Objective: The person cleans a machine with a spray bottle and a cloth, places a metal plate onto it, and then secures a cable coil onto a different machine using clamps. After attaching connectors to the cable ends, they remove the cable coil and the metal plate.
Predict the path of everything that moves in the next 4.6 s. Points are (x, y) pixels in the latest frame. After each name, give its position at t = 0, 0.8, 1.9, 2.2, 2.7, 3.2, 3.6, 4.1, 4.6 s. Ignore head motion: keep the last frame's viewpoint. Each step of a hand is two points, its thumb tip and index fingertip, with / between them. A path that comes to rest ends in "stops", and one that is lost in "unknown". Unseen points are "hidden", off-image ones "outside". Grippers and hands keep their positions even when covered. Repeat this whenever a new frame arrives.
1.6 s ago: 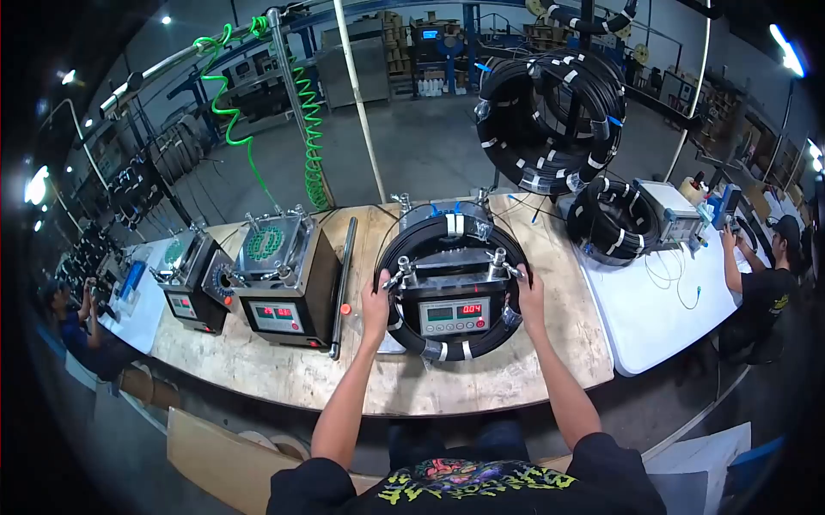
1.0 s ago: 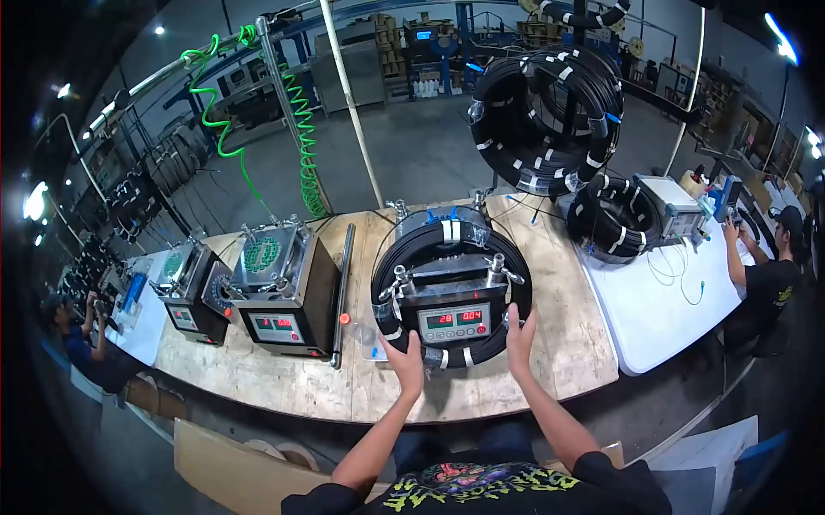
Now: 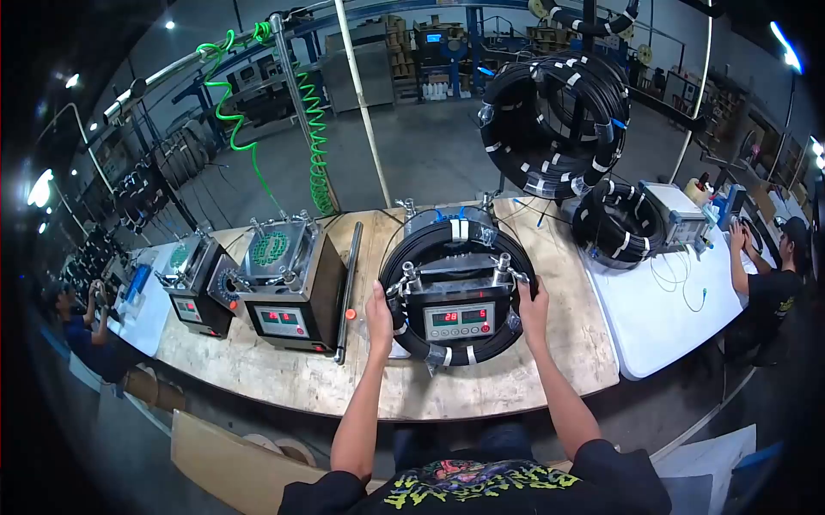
left hand: (373, 282)/(394, 289) (380, 256)/(391, 258) (410, 270)/(402, 239) (407, 283)/(392, 257) (403, 290)/(386, 265) (399, 299)/(379, 278) (403, 312)/(378, 292) (432, 341)/(414, 322) (428, 343)/(425, 338)
right hand: (520, 280)/(521, 281) (520, 250)/(516, 246) (504, 256)/(507, 230) (514, 270)/(513, 244) (518, 279)/(521, 255) (519, 299)/(532, 274) (515, 309)/(535, 284) (505, 321)/(534, 300) (537, 257)/(530, 251)

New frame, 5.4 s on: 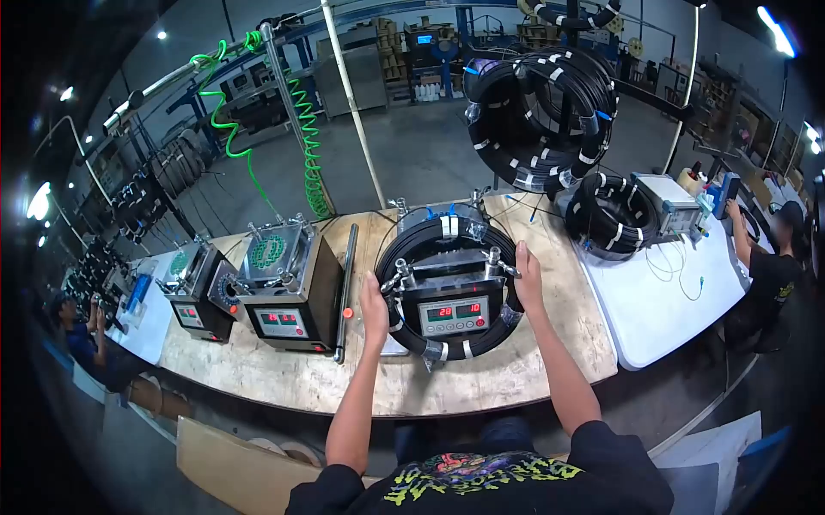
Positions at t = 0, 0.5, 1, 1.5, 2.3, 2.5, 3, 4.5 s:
left hand: (369, 274)/(381, 273) (372, 263)/(386, 267) (427, 233)/(422, 215) (416, 247)/(409, 222) (394, 285)/(375, 266) (393, 288)/(373, 269) (404, 313)/(374, 296) (365, 267)/(394, 280)
right hand: (520, 244)/(511, 258) (518, 243)/(508, 247) (460, 234)/(460, 214) (469, 241)/(472, 215) (500, 267)/(515, 243) (512, 282)/(521, 257) (509, 293)/(530, 274) (526, 250)/(517, 269)

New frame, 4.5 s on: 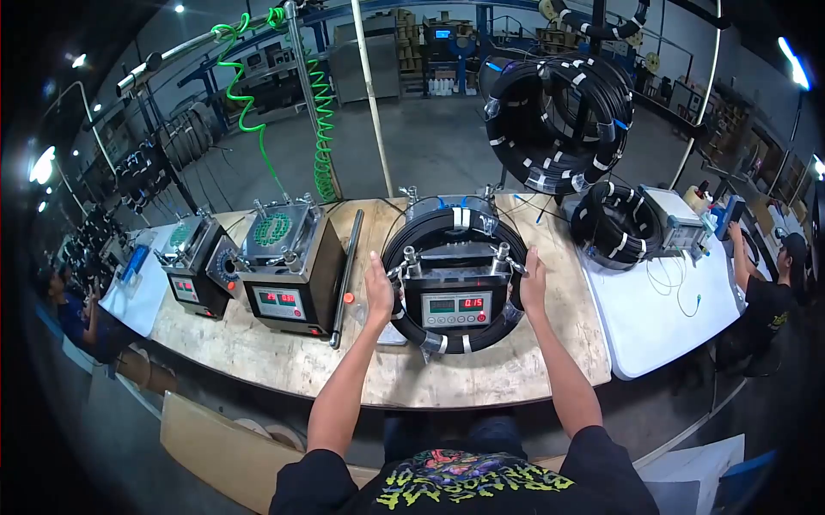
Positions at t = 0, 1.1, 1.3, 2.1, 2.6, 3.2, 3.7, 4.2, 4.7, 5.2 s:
left hand: (372, 252)/(399, 268) (429, 228)/(424, 214) (423, 241)/(413, 214) (401, 276)/(381, 256) (415, 316)/(374, 290) (375, 271)/(382, 265) (380, 246)/(397, 267) (400, 216)/(401, 217) (439, 225)/(428, 205) (429, 220)/(426, 213)
right hand: (534, 249)/(523, 268) (481, 229)/(485, 209) (491, 234)/(493, 213) (517, 279)/(529, 257) (503, 305)/(532, 283) (528, 286)/(538, 270) (529, 245)/(515, 261) (505, 219)/(504, 209) (473, 224)/(483, 197) (499, 255)/(513, 228)

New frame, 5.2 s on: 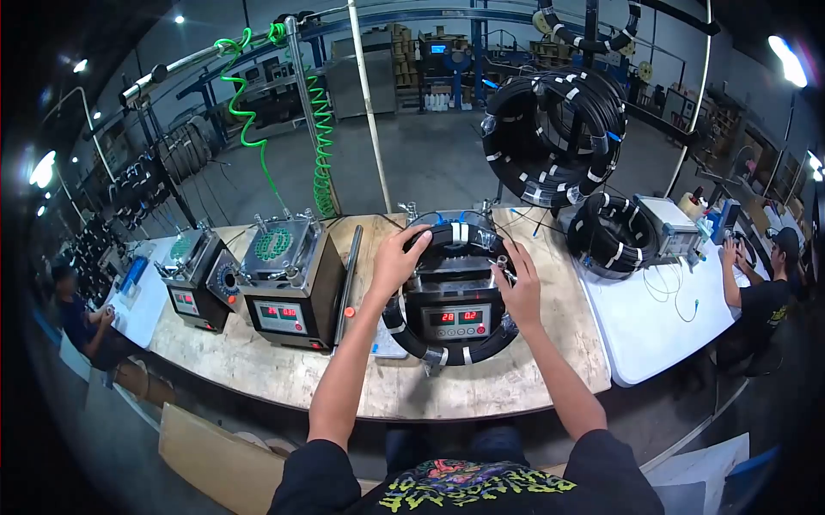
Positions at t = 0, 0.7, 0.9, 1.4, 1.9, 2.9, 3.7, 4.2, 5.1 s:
left hand: (429, 236)/(425, 228) (393, 290)/(383, 271) (406, 305)/(378, 282) (407, 316)/(378, 296) (434, 342)/(397, 321) (434, 344)/(419, 326) (408, 273)/(400, 253) (402, 290)/(384, 272) (418, 329)/(378, 310)
right hand: (497, 268)/(510, 242) (515, 287)/(523, 265) (517, 287)/(526, 267) (492, 330)/(530, 310) (494, 332)/(530, 313) (510, 252)/(508, 236) (512, 269)/(520, 249) (512, 309)/(530, 290) (509, 314)/(533, 299)

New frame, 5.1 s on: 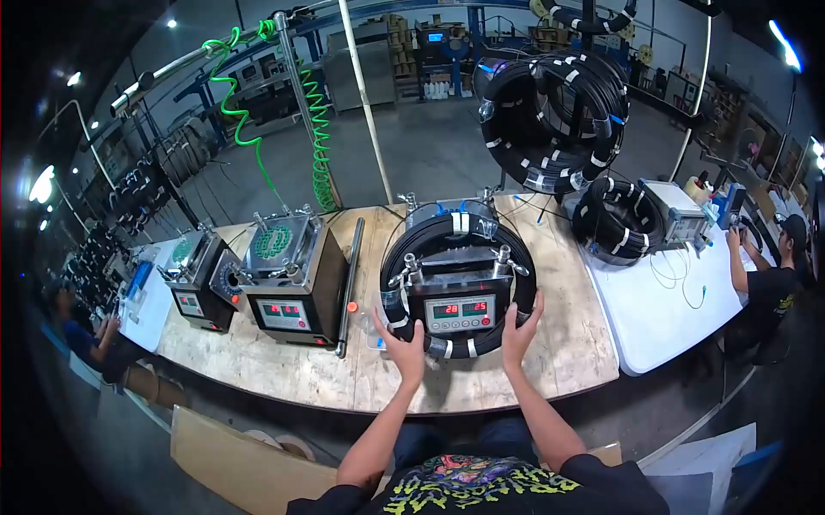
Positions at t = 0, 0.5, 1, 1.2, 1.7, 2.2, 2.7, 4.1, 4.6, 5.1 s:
left hand: (421, 323)/(380, 305) (368, 273)/(386, 266) (385, 253)/(388, 239) (420, 237)/(419, 215) (425, 246)/(418, 219) (411, 273)/(391, 248) (402, 292)/(380, 272) (406, 310)/(378, 294) (383, 234)/(397, 242) (409, 241)/(395, 222)
right hand: (514, 305)/(538, 289) (539, 252)/(525, 244) (514, 236)/(512, 222) (503, 234)/(499, 218) (505, 238)/(502, 220) (519, 274)/(531, 249) (511, 310)/(535, 295) (526, 254)/(523, 238) stops

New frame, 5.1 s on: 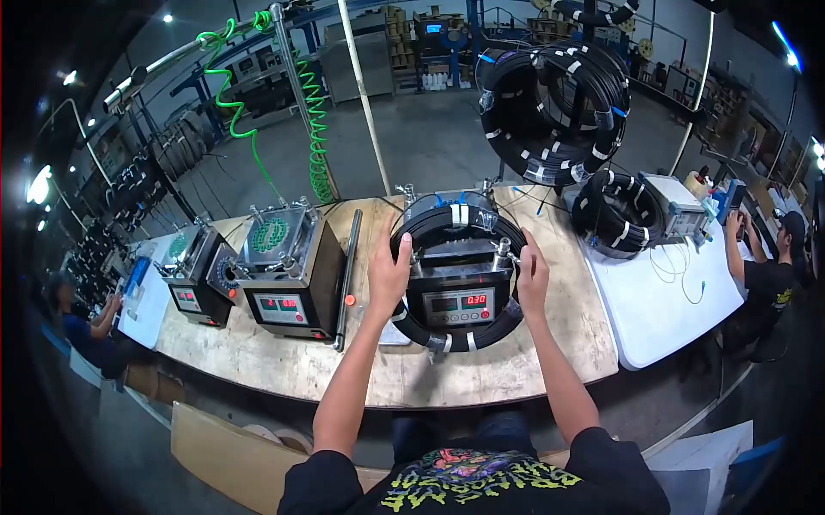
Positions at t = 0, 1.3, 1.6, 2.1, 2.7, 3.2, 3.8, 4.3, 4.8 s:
left hand: (407, 234)/(393, 214) (410, 247)/(401, 227) (410, 247)/(401, 228) (409, 250)/(399, 231) (403, 300)/(383, 279) (412, 309)/(379, 288) (377, 199)/(377, 192) (397, 184)/(394, 182) (404, 180)/(408, 187)
right hand: (525, 248)/(525, 232) (517, 233)/(519, 215) (507, 223)/(510, 199) (491, 168)/(486, 179) (488, 176)/(482, 168) (483, 172)/(487, 163) (460, 177)/(456, 173) (494, 231)/(497, 212) (513, 269)/(526, 249)

